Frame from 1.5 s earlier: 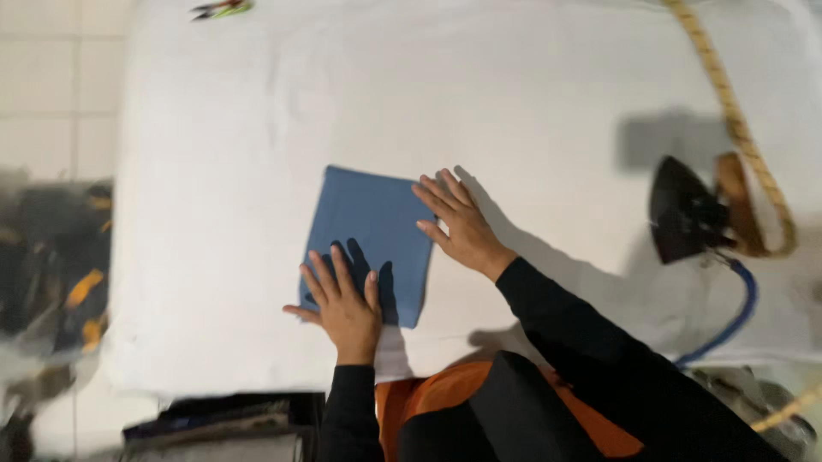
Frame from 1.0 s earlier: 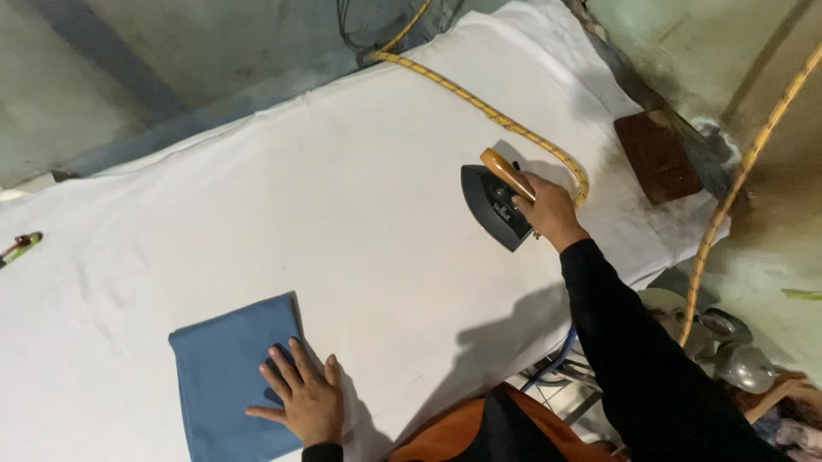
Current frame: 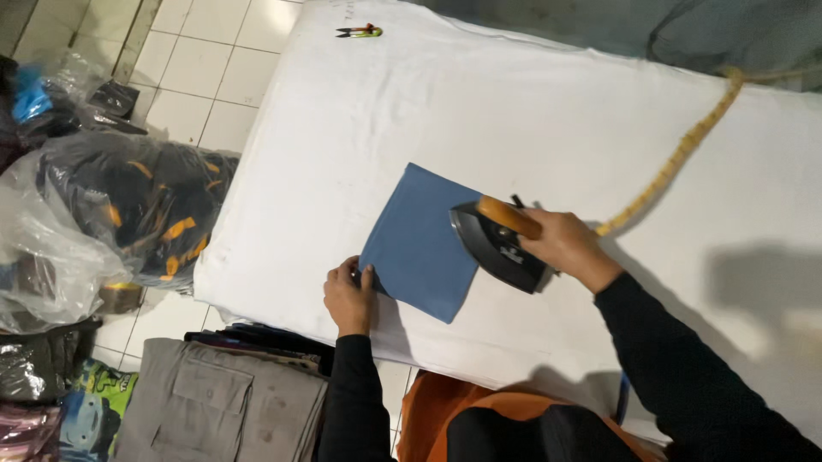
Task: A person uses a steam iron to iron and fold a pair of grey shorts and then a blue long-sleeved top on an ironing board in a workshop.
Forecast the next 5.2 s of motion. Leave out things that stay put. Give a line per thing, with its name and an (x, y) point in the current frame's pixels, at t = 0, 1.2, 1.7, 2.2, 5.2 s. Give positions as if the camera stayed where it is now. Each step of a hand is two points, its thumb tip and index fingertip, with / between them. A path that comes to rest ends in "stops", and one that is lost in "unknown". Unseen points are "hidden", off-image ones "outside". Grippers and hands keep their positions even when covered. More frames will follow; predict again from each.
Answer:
black steam iron with wooden handle: (503, 241) (624, 294) (660, 301) (665, 277) (807, 265)
left hand: (372, 274)/(358, 267) (513, 270)/(508, 237) (662, 314)/(701, 266) (539, 268)/(530, 222) unknown
right hand: (524, 244)/(518, 223) (640, 310)/(651, 288) (678, 286)/(698, 276) (716, 261)/(725, 245) outside

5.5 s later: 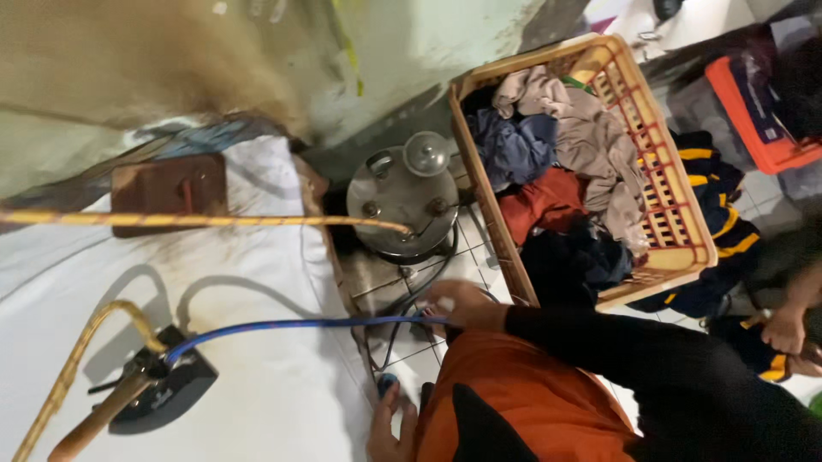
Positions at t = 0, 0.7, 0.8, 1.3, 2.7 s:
dark grey-blue garment: (514, 148) (520, 135) (523, 143) (527, 234) outside
left hand: (412, 403)/(400, 386) (484, 261)/(479, 252) (507, 229)/(493, 227) (500, 247)/(489, 232) outside
right hand: (434, 311)/(423, 307) (524, 174)/(521, 180) (532, 191)/(527, 194) (526, 236)/(514, 223) outside

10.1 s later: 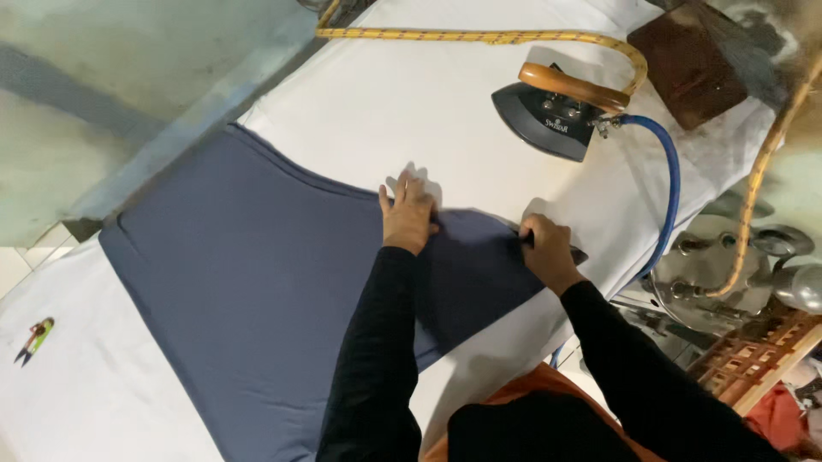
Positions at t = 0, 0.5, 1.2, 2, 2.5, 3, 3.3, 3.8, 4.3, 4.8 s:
black steam iron with wooden handle: (552, 113) (552, 113) (552, 113) (552, 113) (552, 113) (552, 113) (552, 113) (543, 107) (563, 217) (534, 257)
dark grey-blue garment: (283, 289) (286, 273) (279, 269) (287, 292) stops
left hand: (435, 236)/(430, 206) (449, 202)/(441, 194) (442, 209)/(447, 195) (482, 232)/(478, 199) (407, 396)/(357, 383) (482, 346)/(457, 313) (532, 242)/(516, 206) (532, 242)/(520, 199) (495, 230)/(493, 197) (478, 208)/(476, 206)
right hand: (526, 246)/(527, 240) (535, 230)/(528, 212) (486, 250)/(494, 211) (501, 258)/(509, 218) (507, 256)/(515, 216) (524, 254)/(531, 216) (531, 247)/(534, 214) (565, 109)/(566, 81) (593, 228)/(580, 176) (554, 274)/(558, 257)

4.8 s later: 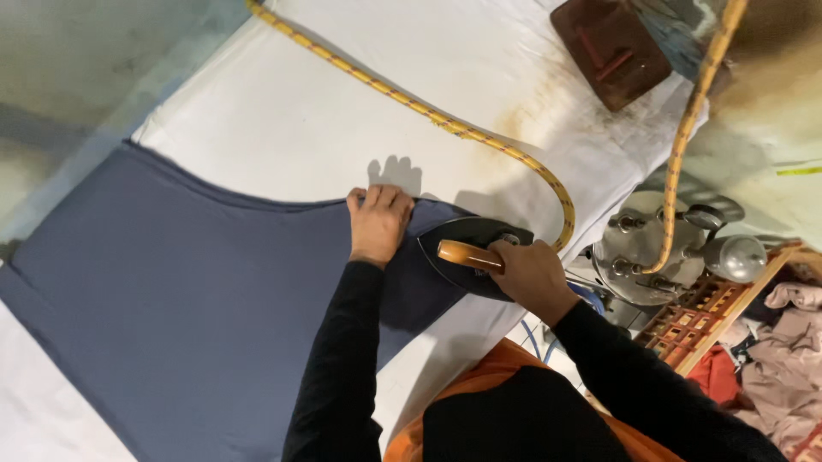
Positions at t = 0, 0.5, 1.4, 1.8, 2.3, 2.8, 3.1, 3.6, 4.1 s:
black steam iron with wooden handle: (475, 257) (477, 232) (315, 223) (296, 250) (476, 282) (298, 403) outside (87, 383) (170, 451)
dark grey-blue garment: (199, 308) (199, 308) (199, 308) (199, 308) (199, 308) (234, 323) (223, 329) (207, 349) (207, 349)
left hand: (412, 213)/(408, 212) (387, 207)/(399, 186) (252, 297)/(230, 273) (325, 378)/(278, 377) (294, 415)/(257, 410) outside outside outside outside
right hand: (492, 276)/(496, 257) (495, 240)/(506, 235) (327, 227)/(320, 216) (316, 247)/(313, 243) (510, 291)/(493, 283) (313, 409)/(312, 399) outside (89, 375)/(93, 365) (186, 454)/(177, 445)

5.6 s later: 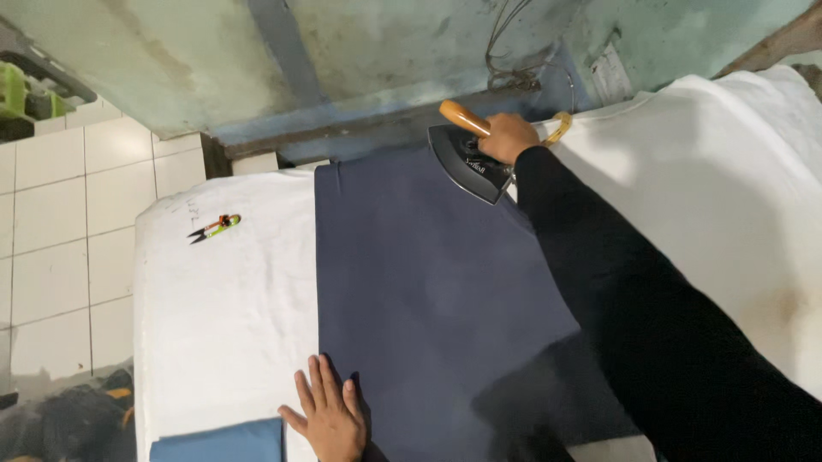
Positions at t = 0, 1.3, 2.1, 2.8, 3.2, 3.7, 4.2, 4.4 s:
black steam iron with wooden handle: (475, 157) (674, 229) (694, 230) (694, 230) (694, 230) (694, 230) (694, 230) (685, 230)
dark grey-blue garment: (443, 308) (463, 312) (464, 339) (457, 354) stops
left hand: (350, 390)/(322, 366) (329, 307)/(311, 313) (351, 431)/(354, 446) (421, 391)/(392, 364) (408, 297)/(388, 272) (404, 248)/(379, 216) (557, 351)/(533, 305) (569, 356)/(546, 308)
right hand: (485, 154)/(485, 146) (691, 232)/(703, 209) (660, 355)/(653, 346) (538, 345)/(539, 303) (474, 308)/(469, 267) (454, 275)/(452, 237) (654, 278)/(654, 262) (716, 242)/(765, 216)

